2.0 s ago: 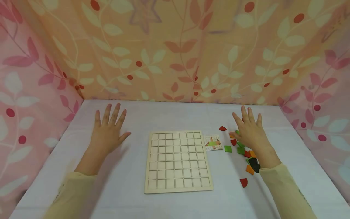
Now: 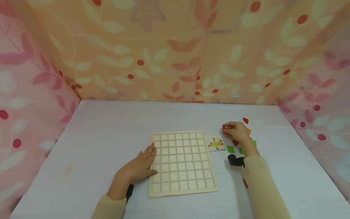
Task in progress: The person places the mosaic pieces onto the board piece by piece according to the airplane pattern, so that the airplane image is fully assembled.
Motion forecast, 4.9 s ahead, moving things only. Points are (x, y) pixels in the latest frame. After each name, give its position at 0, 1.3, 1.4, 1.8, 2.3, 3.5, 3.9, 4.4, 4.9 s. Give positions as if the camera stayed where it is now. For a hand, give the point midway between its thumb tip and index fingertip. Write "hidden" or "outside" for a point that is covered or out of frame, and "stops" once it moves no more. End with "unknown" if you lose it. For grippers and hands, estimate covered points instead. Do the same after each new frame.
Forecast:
red quarter-circle mosaic piece: (224, 128) (186, 139) (184, 140) (180, 142) stops
right hand: (223, 128) (188, 137) (185, 137) (180, 140) (180, 141) (184, 139) (213, 134) (234, 133) (236, 133)

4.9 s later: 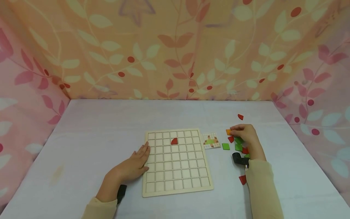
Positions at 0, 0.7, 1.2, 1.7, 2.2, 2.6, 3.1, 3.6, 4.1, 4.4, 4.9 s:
orange square mosaic piece: (229, 131) (229, 132) (224, 132) (220, 129) (217, 129) (206, 130) (190, 138) (179, 141) (176, 143) (176, 147) (176, 148)
right hand: (231, 130) (231, 133) (226, 131) (222, 129) (220, 129) (208, 129) (191, 136) (179, 141) (176, 143) (176, 146) (176, 146)

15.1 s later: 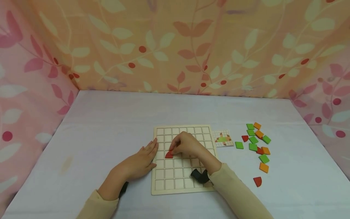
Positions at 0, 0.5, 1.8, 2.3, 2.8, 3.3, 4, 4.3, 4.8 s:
green square mosaic piece: (240, 145) (240, 145) (240, 145) (240, 145) (239, 144) (239, 144) (237, 140) (231, 139) (214, 141)
right hand: (170, 154) (169, 154) (235, 137) (240, 142) (239, 144) (240, 145) (238, 140) (232, 139) (214, 141)

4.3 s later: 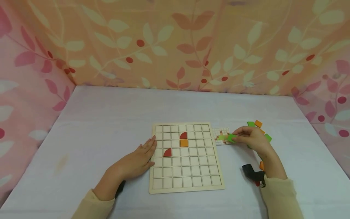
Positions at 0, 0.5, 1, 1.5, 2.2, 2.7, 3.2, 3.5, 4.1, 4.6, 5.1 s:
green square mosaic piece: (231, 138) (214, 140) (198, 143) (184, 149) (177, 152) stops
right hand: (233, 137) (214, 140) (199, 143) (185, 148) (177, 151) (176, 152) (176, 151) (180, 150) (209, 140) (230, 136) (250, 137)

